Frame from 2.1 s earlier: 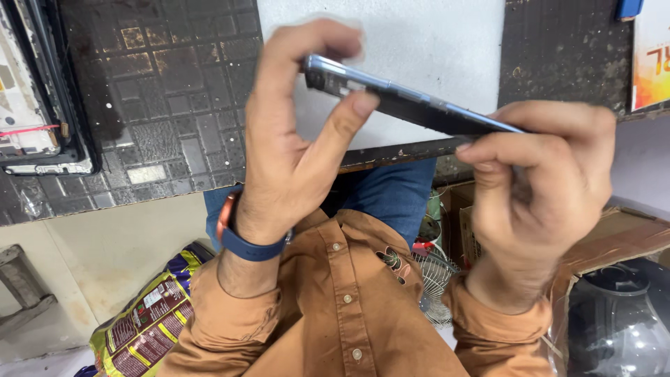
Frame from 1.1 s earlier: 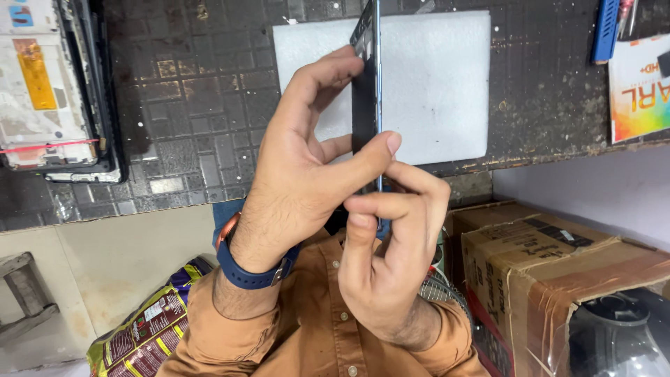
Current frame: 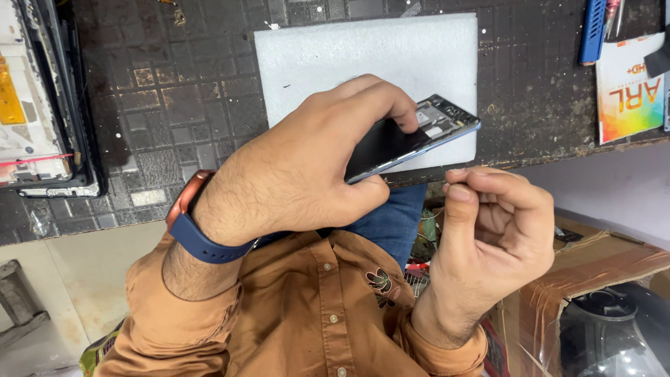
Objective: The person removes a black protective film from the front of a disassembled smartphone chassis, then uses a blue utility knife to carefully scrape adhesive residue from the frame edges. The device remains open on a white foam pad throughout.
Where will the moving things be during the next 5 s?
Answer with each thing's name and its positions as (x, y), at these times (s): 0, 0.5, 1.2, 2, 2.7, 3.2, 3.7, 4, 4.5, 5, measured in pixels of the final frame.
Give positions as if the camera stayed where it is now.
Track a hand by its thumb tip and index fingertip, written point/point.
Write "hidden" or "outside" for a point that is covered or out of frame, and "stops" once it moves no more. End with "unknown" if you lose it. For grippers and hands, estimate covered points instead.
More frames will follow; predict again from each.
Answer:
blue-edged smartphone chassis: (396, 145) (386, 141) (387, 119) (385, 120) (385, 120) (387, 118) (385, 121) (379, 142) (379, 149) (367, 147)
tiny black plastic piece: hidden hidden (468, 182) (448, 177) (450, 154) (446, 148) hidden hidden hidden hidden
left hand: (375, 177)/(405, 119) (371, 164)/(405, 123) (362, 138)/(390, 106) (359, 139)/(389, 105) (362, 137)/(390, 102) (360, 136)/(391, 100) (358, 138)/(374, 113) (362, 152)/(362, 138) (358, 161)/(363, 144) (356, 156)/(362, 137)
right hand: (460, 177)/(480, 181) (464, 181)/(467, 184) (467, 187)/(478, 192) (438, 174)/(457, 167) (451, 157)/(456, 145) (445, 153)/(454, 133) (447, 154)/(469, 160) (439, 147)/(454, 155) (414, 155)/(407, 150) (401, 138)/(406, 131)

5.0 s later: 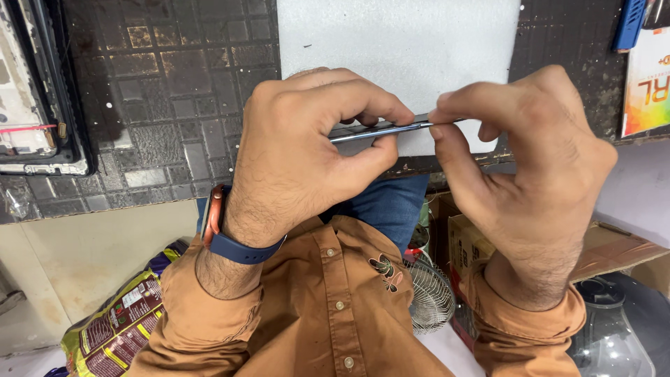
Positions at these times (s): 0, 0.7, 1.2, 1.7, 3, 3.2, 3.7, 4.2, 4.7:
blue-edged smartphone chassis: (403, 126) (398, 129) (398, 130) (395, 130) (384, 125) (384, 126) (383, 129) (379, 131) (380, 124)
left hand: (389, 135)/(399, 114) (388, 136)/(400, 115) (388, 137)/(400, 112) (390, 134)/(400, 111) (407, 123)/(400, 110) stops
right hand: (441, 117)/(454, 109) (435, 120)/(453, 107) (433, 122)/(443, 118) (431, 117)/(426, 99) (447, 116)/(445, 119) (443, 114)/(444, 117) (441, 114)/(446, 117) (449, 111)/(442, 105) (453, 116)/(450, 118)

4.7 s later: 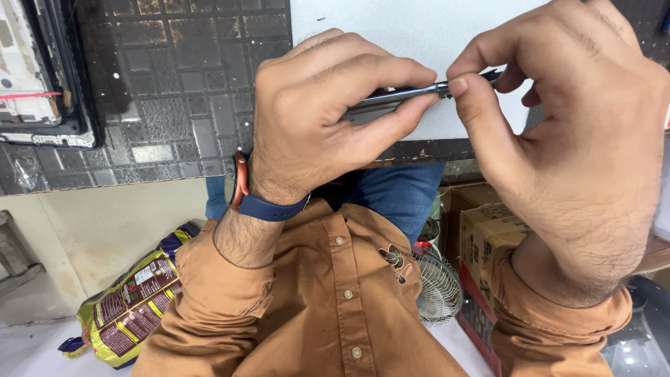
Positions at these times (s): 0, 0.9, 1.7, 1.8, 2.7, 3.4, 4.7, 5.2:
blue-edged smartphone chassis: (403, 94) (397, 91) (396, 93) (396, 92) (397, 89) (403, 89) (434, 85) (427, 90)
right hand: (483, 87)/(481, 88) (481, 81)/(479, 83) (488, 82)/(480, 79) (489, 87)/(480, 83) (500, 74)/(494, 61) (520, 67)/(514, 50) (546, 87)/(557, 76) (506, 101)/(532, 79)

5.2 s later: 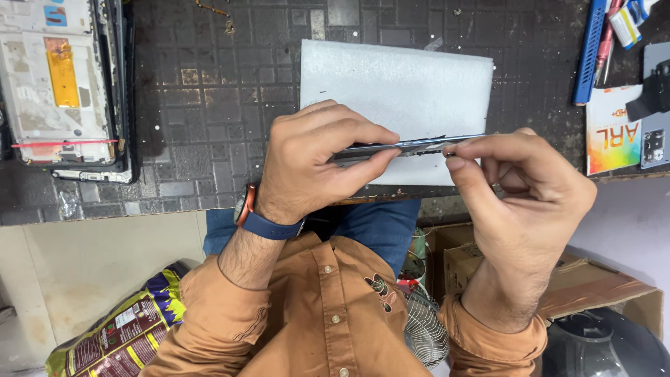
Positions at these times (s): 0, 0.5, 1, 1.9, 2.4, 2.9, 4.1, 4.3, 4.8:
blue-edged smartphone chassis: (398, 148) (386, 150) (383, 149) (384, 145) (393, 142) (398, 134) (394, 140) stops
blue utility knife: (590, 47) (590, 47) (590, 47) (590, 47) (590, 47) (590, 47) (590, 47) (590, 47) (588, 63)
left hand: (390, 150)/(388, 137) (392, 150)/(389, 137) (393, 151)/(391, 136) (392, 145)/(389, 132) (393, 143)/(387, 129) (387, 123)/(373, 108) (382, 118)/(386, 101) stops
right hand: (455, 156)/(469, 141) (421, 141)/(425, 142) (416, 142)/(421, 143) (420, 143)/(424, 139) (425, 137)/(455, 123) (454, 120)/(472, 101) (451, 132)/(467, 99) (510, 114)/(540, 89) (583, 91)/(598, 81)

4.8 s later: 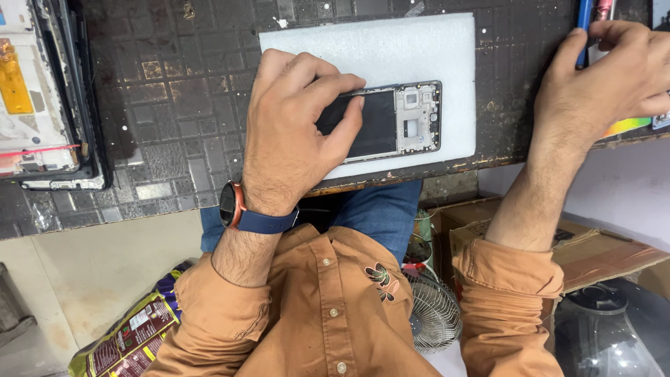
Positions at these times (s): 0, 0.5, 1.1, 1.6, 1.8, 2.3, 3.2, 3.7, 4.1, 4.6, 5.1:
blue utility knife: (584, 21) (555, 15) (504, 5) (489, 51) (497, 53) (529, 36) (483, 41) (485, 53) (477, 82) (496, 50) (493, 51)
right hand: (583, 52)/(599, 40) (655, 30)/(626, 18) (519, 14)/outside (474, 60)/(532, 16) (478, 60)/(537, 30) (515, 47)/(548, 15) (459, 57)/(486, 22) (446, 70)/(484, 43) (439, 90)/(477, 71) (471, 68)/(503, 36) (469, 70)/(496, 42)

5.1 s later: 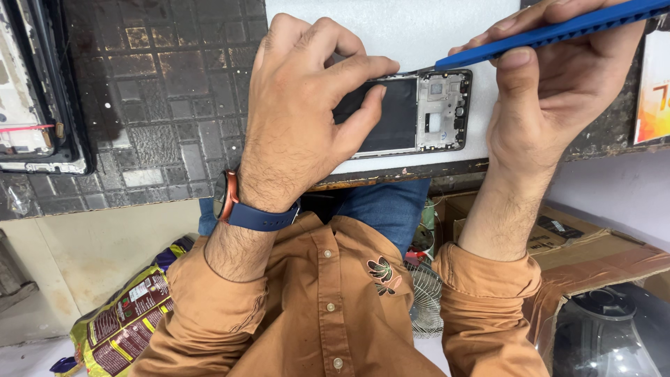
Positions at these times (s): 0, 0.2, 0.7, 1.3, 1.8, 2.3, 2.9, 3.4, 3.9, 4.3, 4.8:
blue utility knife: (553, 34) (553, 32) (552, 56) (561, 26) (561, 27) (545, 39) (537, 41) (537, 47) (538, 42) (536, 43) (531, 44)
left hand: (377, 90)/(388, 69) (380, 91)/(388, 67) (380, 90)/(389, 63) (376, 92)/(404, 59) (376, 90)/(397, 55) (373, 91)/(387, 61) (373, 91)/(387, 59) (372, 91)/(383, 60) (374, 90)/(382, 68) stops
right hand: (511, 53)/(550, 18) (510, 52)/(551, 18) (496, 68)/(546, 37) (517, 48)/outside (522, 50)/outside (503, 57)/(548, 30) (486, 62)/(532, 36) (490, 63)/(534, 35) (498, 58)/(549, 27) (491, 61)/(542, 28) (482, 62)/(529, 36)

